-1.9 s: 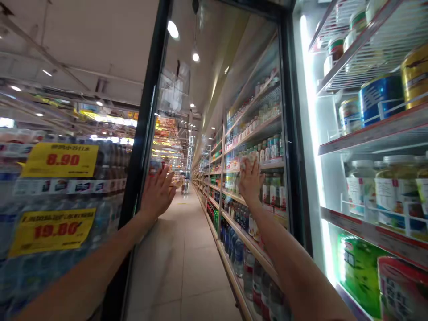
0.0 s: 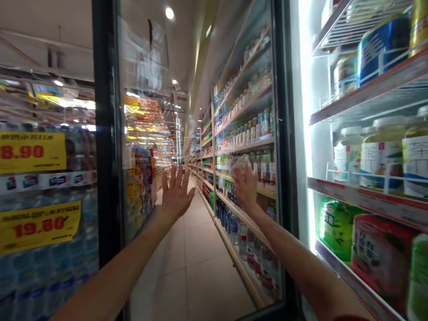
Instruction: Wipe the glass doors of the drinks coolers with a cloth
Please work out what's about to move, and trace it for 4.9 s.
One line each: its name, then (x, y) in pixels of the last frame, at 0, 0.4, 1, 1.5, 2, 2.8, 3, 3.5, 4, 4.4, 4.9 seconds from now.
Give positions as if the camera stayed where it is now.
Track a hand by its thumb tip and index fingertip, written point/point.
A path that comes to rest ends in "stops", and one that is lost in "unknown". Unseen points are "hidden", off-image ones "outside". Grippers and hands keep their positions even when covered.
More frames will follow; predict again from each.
crumpled white cloth: (241, 166) (221, 188) (247, 183) (214, 198) (277, 196) (259, 242) (246, 244) (249, 251) (201, 264) (174, 279) (152, 233)
left hand: (194, 188)/(190, 170) (201, 203)/(200, 186) (204, 216)/(202, 199) (190, 225)/(190, 207) (218, 236)/(219, 219) (205, 272)/(208, 252) (205, 277)/(209, 256) (178, 297)/(181, 272) (158, 300)/(163, 273) (147, 305)/(151, 277) (123, 314)/(126, 286)
right hand: (242, 180)/(242, 169) (234, 192)/(232, 180) (239, 200)/(241, 188) (222, 210)/(216, 200) (263, 212)/(268, 200) (251, 257)/(255, 241) (241, 265)/(240, 247) (237, 274)/(240, 255) (214, 271)/(205, 256) (190, 279)/(176, 268) (155, 273)/(143, 259)

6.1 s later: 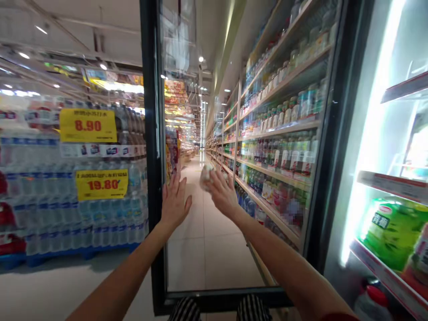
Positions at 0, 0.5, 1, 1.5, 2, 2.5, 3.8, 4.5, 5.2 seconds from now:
crumpled white cloth: (207, 177) (248, 170) (288, 164) (254, 167) (273, 146) (286, 131) (167, 140) (276, 115) (318, 134)
left hand: (190, 197)/(186, 179) (205, 194)/(204, 178) (215, 188)/(212, 171) (213, 177)/(211, 159) (204, 164)/(204, 147) (197, 157)/(192, 140) (165, 143)/(157, 125) (208, 147)/(206, 132) (227, 156)/(227, 141)
right hand: (215, 189)/(207, 180) (244, 188)/(242, 178) (276, 177)/(281, 165) (266, 173)/(262, 162) (261, 162)/(260, 151) (269, 149)/(272, 136) (182, 144)/(169, 138) (268, 130)/(268, 117) (297, 147)/(303, 135)

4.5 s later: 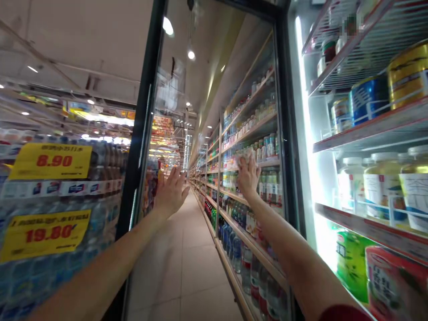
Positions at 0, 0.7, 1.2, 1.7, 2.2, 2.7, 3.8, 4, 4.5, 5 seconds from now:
crumpled white cloth: (245, 159) (279, 173) (242, 196) (247, 205) (278, 216) (243, 249) (224, 268) (235, 240) (198, 247) (152, 308)
left hand: (189, 187)/(187, 173) (206, 195)/(207, 181) (221, 220)/(223, 205) (221, 240)/(222, 222) (227, 253)/(229, 234) (223, 271)/(227, 250) (183, 302)/(186, 275) (180, 301)/(183, 273) (161, 309)/(166, 279) outside/(145, 290)
right hand: (241, 170)/(240, 160) (265, 184)/(268, 174) (250, 209)/(247, 197) (250, 221)/(245, 210) (269, 236)/(269, 222) (257, 259)/(249, 243) (229, 288)/(226, 265) (226, 271)/(224, 250) (202, 280)/(195, 260) (171, 311)/(154, 299)

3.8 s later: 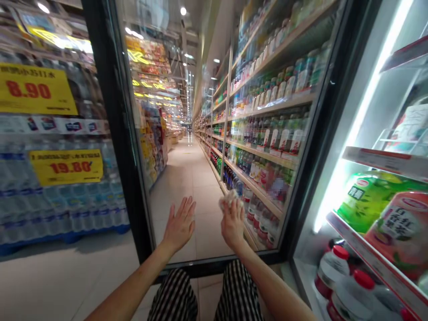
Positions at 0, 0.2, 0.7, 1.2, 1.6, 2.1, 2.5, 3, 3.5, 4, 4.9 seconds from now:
crumpled white cloth: (229, 200) (242, 179) (205, 182) (168, 221) (147, 218) (146, 141) (159, 107) (156, 126) (222, 119) (272, 126) (239, 168)
left hand: (193, 219)/(195, 202) (190, 219)/(191, 201) (176, 222)/(176, 203) (157, 229)/(158, 210) (142, 218)/(136, 198) (141, 191)/(131, 170) (147, 166)/(135, 144) (157, 144)/(145, 116) (185, 144)/(180, 121) (199, 152)/(197, 132) (219, 181)/(221, 164)
right hand: (233, 213)/(232, 198) (231, 202)/(230, 187) (209, 207)/(203, 192) (183, 224)/(168, 216) (160, 219)/(145, 213) (158, 170)/(147, 160) (164, 141)/(154, 128) (180, 136)/(165, 128) (223, 138)/(216, 127) (256, 147)/(258, 133) (250, 176)/(246, 164)

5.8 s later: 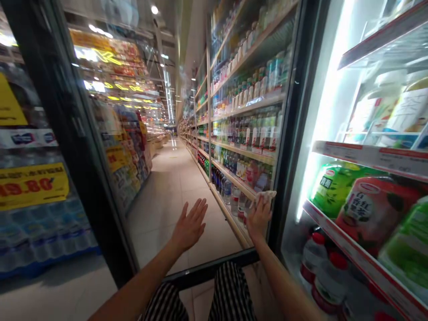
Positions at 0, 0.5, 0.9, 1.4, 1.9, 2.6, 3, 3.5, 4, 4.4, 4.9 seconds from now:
crumpled white cloth: (265, 198) (229, 214) (211, 221) (201, 213) (216, 177) (231, 158) (225, 159) (198, 160) (116, 122) (85, 88) (140, 67)
left hand: (205, 224)/(209, 207) (195, 237)/(200, 220) (185, 241)/(191, 224) (175, 234)/(178, 215) (166, 226)/(165, 206) (164, 209)/(162, 190) (170, 195)/(169, 177) (204, 179)/(204, 161) (154, 144)/(146, 125) (134, 111)/(122, 87) (152, 88)/(152, 64)
right hand: (246, 213)/(251, 200) (229, 230)/(227, 215) (222, 230)/(215, 216) (210, 222)/(200, 211) (207, 208)/(203, 191) (215, 186)/(214, 170) (220, 183)/(218, 168) (208, 186)/(201, 170) (231, 166)/(232, 152) (219, 144)/(219, 128) (226, 136)/(230, 118)

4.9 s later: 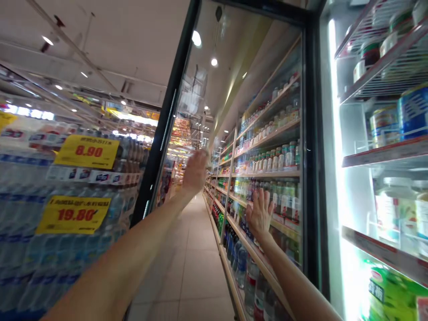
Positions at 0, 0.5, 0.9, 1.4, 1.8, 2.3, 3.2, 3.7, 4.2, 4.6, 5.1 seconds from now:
crumpled white cloth: (203, 159) (221, 167) (228, 171) (240, 186) (228, 188) (200, 171) (206, 202) (210, 220) (200, 200) (184, 189) (208, 213)
left hand: (205, 169)/(209, 157) (215, 172)/(223, 164) (216, 177)/(224, 168) (223, 184)/(235, 179) (213, 188)/(225, 182) (197, 183)/(204, 174) unknown

